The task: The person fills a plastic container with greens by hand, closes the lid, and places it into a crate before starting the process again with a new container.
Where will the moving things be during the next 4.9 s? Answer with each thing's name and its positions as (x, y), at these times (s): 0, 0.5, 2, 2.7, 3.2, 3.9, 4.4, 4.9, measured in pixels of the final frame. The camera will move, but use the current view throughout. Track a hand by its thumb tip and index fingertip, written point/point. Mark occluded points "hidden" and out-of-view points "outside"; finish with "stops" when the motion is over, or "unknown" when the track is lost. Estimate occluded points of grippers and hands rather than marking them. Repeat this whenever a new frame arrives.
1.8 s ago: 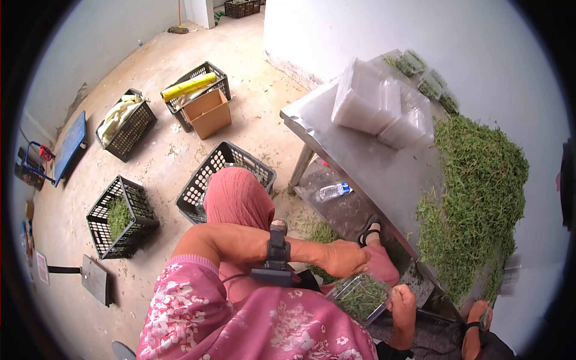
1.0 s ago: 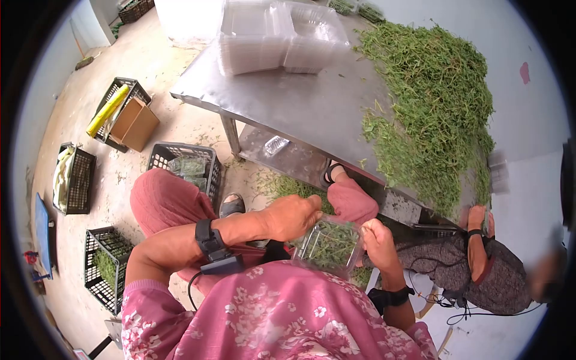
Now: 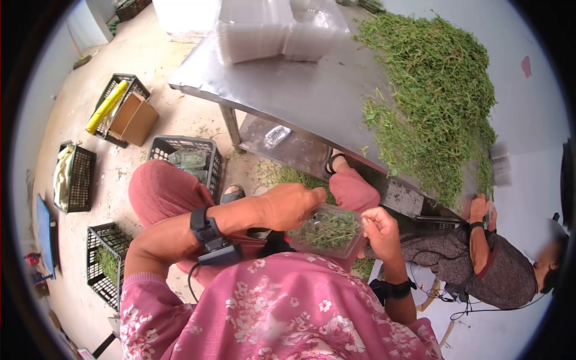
clear clamshell container packed with greens: (328, 229) (337, 232) (166, 185) stops
clear hinged plastic container: (286, 13) (286, 13) (286, 13) (286, 13) (286, 13) (286, 13) (274, 17) (274, 11)
left hand: (309, 210)/(315, 202) (322, 190)/(320, 194) (168, 199)/(172, 197) (183, 173)/(189, 176) (255, 89)/(259, 99) (229, 48)/(209, 33) (228, 50)/(208, 31) (234, 53)/(209, 29)
right hand: (363, 219)/(361, 219) (374, 199)/(368, 203) (357, 190)/(355, 192) (355, 193)/(354, 194) (380, 162)/(378, 163) (265, 29)/(268, 19) (227, 31)/(232, 25) (219, 29)/(225, 26)

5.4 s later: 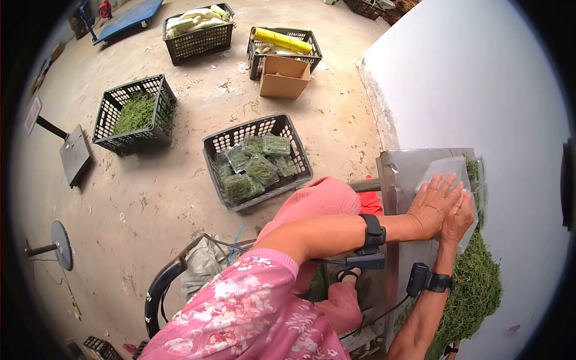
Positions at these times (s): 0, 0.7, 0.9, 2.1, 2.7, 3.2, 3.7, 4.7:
clear hinged plastic container: (455, 193) (468, 188) (480, 206) (487, 287) (432, 267) (424, 254) (419, 241) (415, 257)
left hand: (447, 211)/(458, 182) (441, 210)/(454, 192) (438, 210)/(453, 194) (441, 228)/(465, 220) (402, 286)/(431, 267) (409, 276)/(415, 266) (415, 254)/(418, 237) (418, 270)/(421, 257)
right hand: (459, 191)/(457, 192) (472, 209)/(473, 204) (482, 225)/(483, 221) (482, 311)/(486, 309) (421, 299)/(429, 296) (420, 284)/(427, 283) (423, 303)/(432, 302) (425, 316)/(441, 299)

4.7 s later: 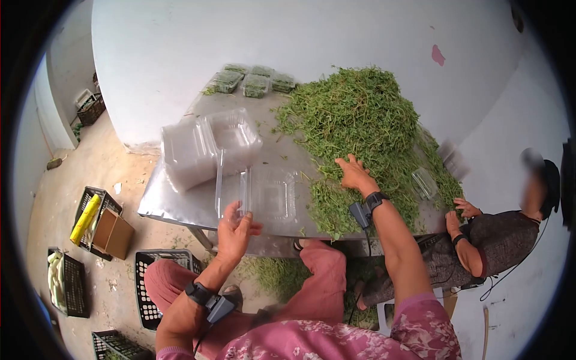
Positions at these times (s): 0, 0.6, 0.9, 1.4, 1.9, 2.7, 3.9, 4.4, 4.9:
handful of green sprouts: (340, 173) (341, 171) (345, 169) (332, 175) (336, 173) (302, 171) (282, 200) (277, 204) (276, 203)
right hand: (348, 186)/(338, 160) (340, 170)/(343, 157) (345, 160)/(354, 148) (326, 184)/(330, 159) (345, 170)/(346, 158) (305, 170)/(304, 160) (294, 192)/(292, 182) (285, 211)/(279, 199) (286, 207)/(279, 199)

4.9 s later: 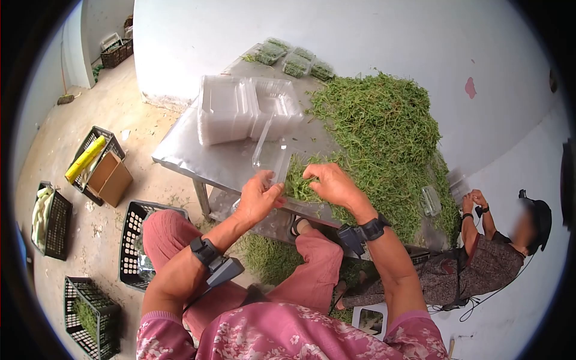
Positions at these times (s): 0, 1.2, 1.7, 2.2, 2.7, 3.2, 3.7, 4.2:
left hand: (281, 184)/(273, 175) (285, 190)/(279, 185) (287, 191)/(281, 192) stops
right hand: (312, 184)/(306, 176) (317, 196)/(305, 189) (320, 191)/(308, 187) (324, 191)/(320, 179) (317, 195)/(309, 185) stops

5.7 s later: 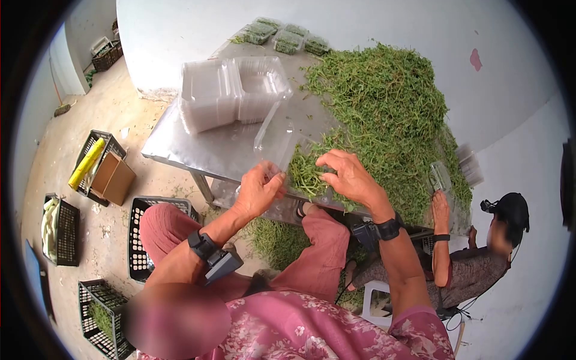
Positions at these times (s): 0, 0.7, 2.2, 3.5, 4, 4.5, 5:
right hand: (325, 178)/(321, 166) (311, 183)/(309, 174) (309, 186)/(307, 173) (306, 184)/(306, 171) (307, 183)/(307, 173) (309, 175)/(308, 166) (315, 157)/(315, 147)

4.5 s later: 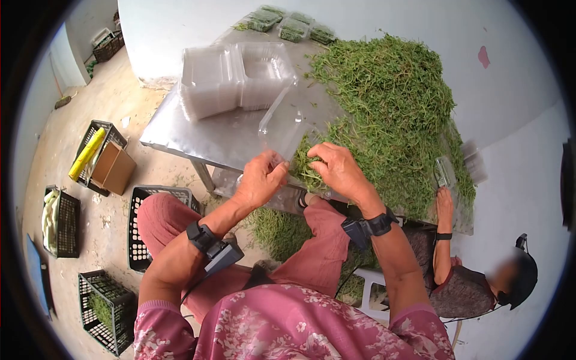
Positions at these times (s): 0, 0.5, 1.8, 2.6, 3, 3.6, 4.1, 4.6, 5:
right hand: (313, 165)/(313, 155) (320, 147)/(320, 135) (329, 156)/(333, 152) (328, 143)/(326, 140) (343, 152)/(335, 138) (356, 141)/(350, 137) (340, 151)/(337, 144) (319, 170)/(318, 163) (304, 165)/(301, 151)

